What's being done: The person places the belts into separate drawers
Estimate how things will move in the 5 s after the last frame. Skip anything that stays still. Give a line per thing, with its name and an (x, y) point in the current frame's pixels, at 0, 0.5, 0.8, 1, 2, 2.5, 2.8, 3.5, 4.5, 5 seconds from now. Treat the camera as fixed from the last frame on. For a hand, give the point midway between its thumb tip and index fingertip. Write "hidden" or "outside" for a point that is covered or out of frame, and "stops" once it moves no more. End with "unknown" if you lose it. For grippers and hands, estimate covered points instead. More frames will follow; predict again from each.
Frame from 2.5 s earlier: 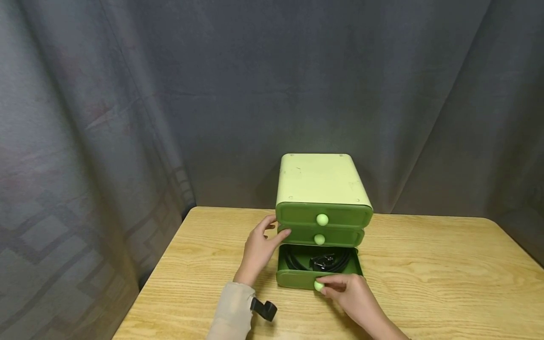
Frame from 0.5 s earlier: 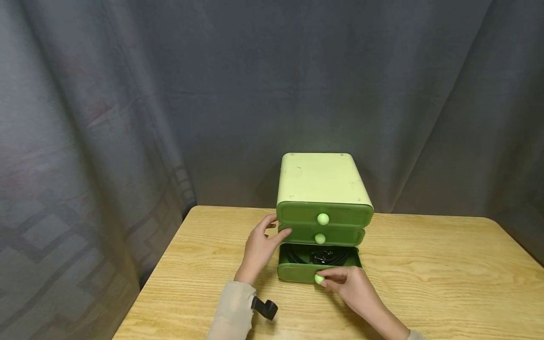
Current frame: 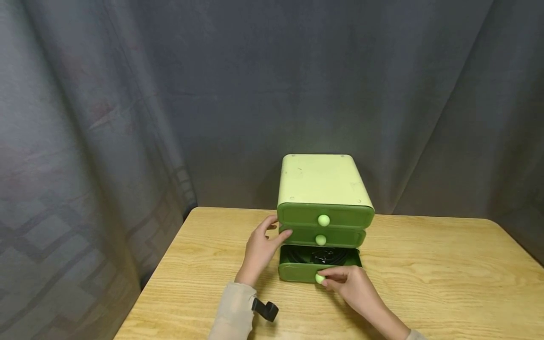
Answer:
green drawer with round knob: (320, 269) (320, 267) (320, 267) (319, 266) (320, 263) (319, 261) (319, 259) stops
right hand: (323, 284) (322, 281) (322, 280) (322, 279) (322, 275) (322, 272) (322, 269) (322, 267) (322, 263) (322, 262)

